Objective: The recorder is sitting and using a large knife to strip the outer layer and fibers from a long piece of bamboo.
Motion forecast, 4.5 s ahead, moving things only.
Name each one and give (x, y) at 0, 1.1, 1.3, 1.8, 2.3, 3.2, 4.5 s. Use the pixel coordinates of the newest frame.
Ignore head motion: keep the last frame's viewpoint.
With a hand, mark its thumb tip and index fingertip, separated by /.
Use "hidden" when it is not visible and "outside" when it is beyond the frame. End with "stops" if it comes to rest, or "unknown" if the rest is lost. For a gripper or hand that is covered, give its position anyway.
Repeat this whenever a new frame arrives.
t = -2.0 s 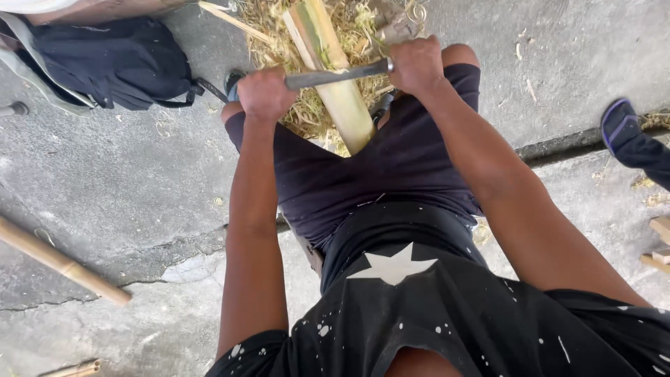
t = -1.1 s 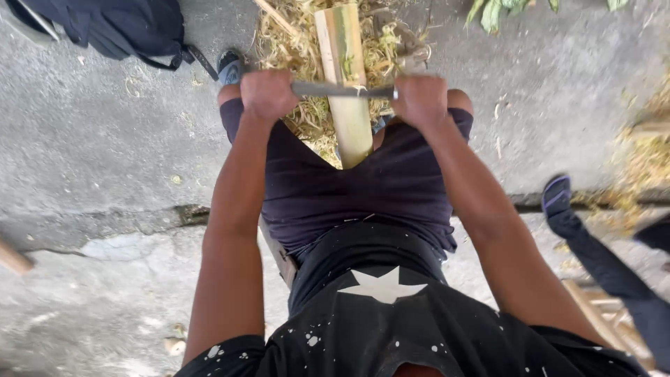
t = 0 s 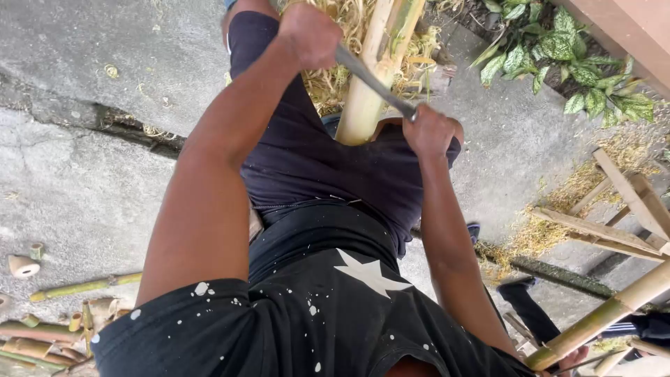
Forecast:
large knife with black handle: (368, 79) (368, 89) (370, 91) (372, 89) (369, 106) (405, 106) (404, 148)
left hand: (321, 58)/(319, 52) (335, 72)/(329, 62) (333, 78)/(336, 56) (343, 88)/(336, 40) (346, 110)/(336, 59) (376, 116)/(368, 62) (406, 160)/(396, 141)
right hand: (405, 118)/(415, 120) (406, 115)/(415, 116) (406, 119)/(418, 113) (393, 123)/(413, 127) (400, 144)/(413, 142) (440, 141)/(444, 140) (426, 196)/(443, 195)

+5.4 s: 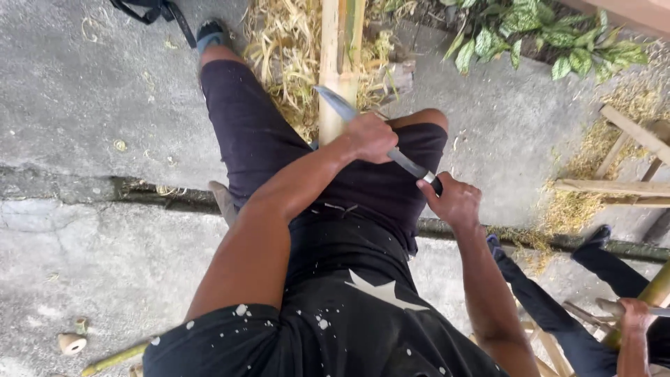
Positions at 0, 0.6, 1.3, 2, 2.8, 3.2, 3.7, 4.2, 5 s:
large knife with black handle: (385, 146) (381, 128) (347, 78) (341, 79) (345, 95) (342, 57) (344, 47) (349, 52) (351, 75)
left hand: (388, 151)/(378, 144) (384, 142)/(387, 125) (332, 33)/(315, 34) (318, 34)/(301, 48) (322, 54)/(309, 67) (311, 15)/(299, 29) (313, 3)/(303, 16) (314, 20)/(301, 35) (326, 41)/(312, 52)
right hand: (418, 175)/(438, 174) (409, 163)/(429, 159) (387, 98)/(399, 93) (387, 97)/(395, 93) (390, 109)/(399, 110) (388, 79)/(399, 82) (394, 67)/(403, 65) (397, 69)/(408, 34) (391, 88)/(398, 83)

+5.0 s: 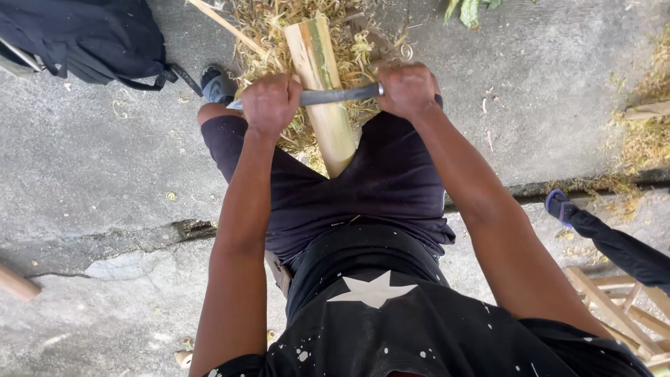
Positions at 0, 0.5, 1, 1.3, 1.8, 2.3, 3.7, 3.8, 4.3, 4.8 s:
large knife with black handle: (330, 96) (323, 60) (332, 106) (309, 64) (316, 82) (317, 64) (324, 97) (328, 101) (334, 113) (330, 117)
left hand: (289, 77)/(282, 92) (279, 46)/(268, 57) (293, 87)/(282, 105) (263, 44)/(254, 51) (272, 70)/(267, 79) (262, 48)/(259, 59) (291, 82)/(278, 93) (293, 87)/(279, 97) (295, 88)/(279, 104) (295, 91)/(281, 107)
right hand: (381, 89)/(386, 81) (375, 62)/(385, 57) (379, 103)/(393, 101) (365, 66)/(375, 61) (371, 90)/(387, 89) (372, 74)/(385, 68) (373, 109)/(384, 103) (375, 110)/(384, 104) (378, 114)/(387, 105) (375, 122)/(388, 120)

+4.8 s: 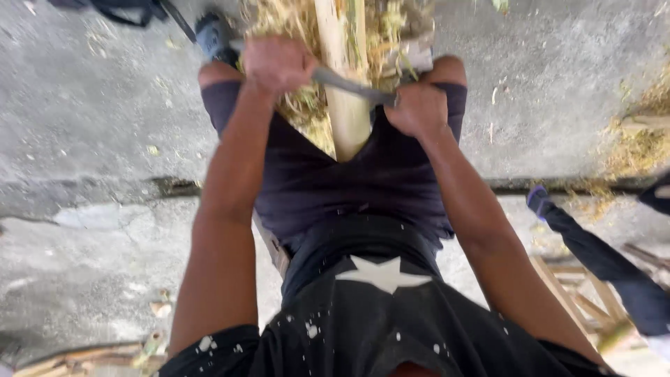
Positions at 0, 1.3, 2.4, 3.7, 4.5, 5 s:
large knife with black handle: (341, 83) (351, 93) (339, 93) (329, 57) (349, 92) (335, 82)
left hand: (308, 46)/(289, 61) (318, 62)/(297, 77) (303, 57)/(282, 75) (287, 27)/(264, 48) (307, 57)/(289, 77) (305, 54)/(284, 65)
right hand: (387, 97)/(400, 98) (397, 103)/(407, 102) (384, 95)/(397, 96) (379, 76)/(391, 78) (393, 99)/(404, 99) (378, 104)/(390, 104)

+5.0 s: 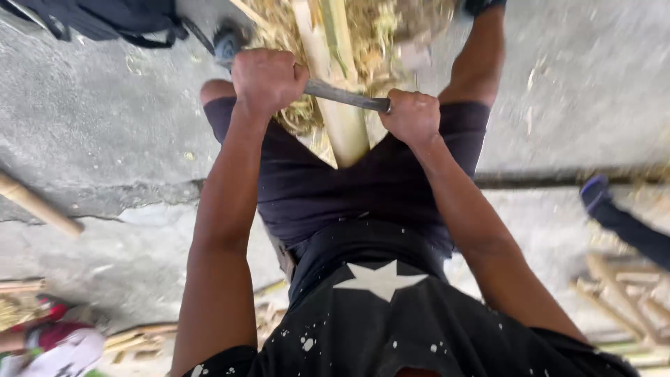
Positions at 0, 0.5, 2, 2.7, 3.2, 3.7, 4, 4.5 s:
large knife with black handle: (333, 93) (334, 99) (347, 112) (339, 68) (345, 65) (351, 90) (324, 23) (346, 121)
left hand: (301, 70)/(283, 81) (307, 67)/(281, 83) (314, 81)/(291, 99) (299, 43)/(281, 55) (293, 25)/(283, 39) (307, 58)/(292, 80) (273, 1)/(264, 24) (308, 90)/(294, 102)
right hand: (379, 111)/(392, 111) (378, 118)/(388, 117) (390, 125)/(401, 123) (395, 77)/(407, 74) (395, 66)/(411, 58) (404, 97)/(419, 94) (394, 35)/(402, 26) (390, 133)/(405, 130)

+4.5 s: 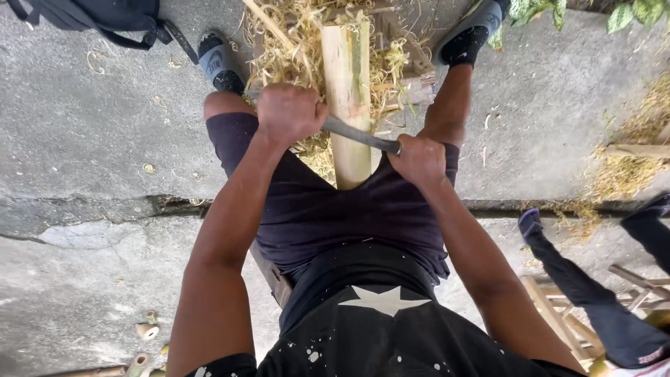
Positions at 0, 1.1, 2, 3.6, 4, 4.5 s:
large knife with black handle: (349, 131) (347, 75) (349, 104) (342, 74) (349, 76) (345, 65)
left hand: (317, 97)/(300, 106) (318, 39)/(295, 54) (320, 78)/(301, 90) (307, 46)/(291, 61) (323, 88)/(303, 79) (327, 68)/(300, 62)
right hand: (388, 146)/(402, 145) (388, 96)/(395, 94) (390, 115)/(398, 118) (391, 81)/(398, 69) (375, 85)/(386, 86) (364, 74)/(380, 73)

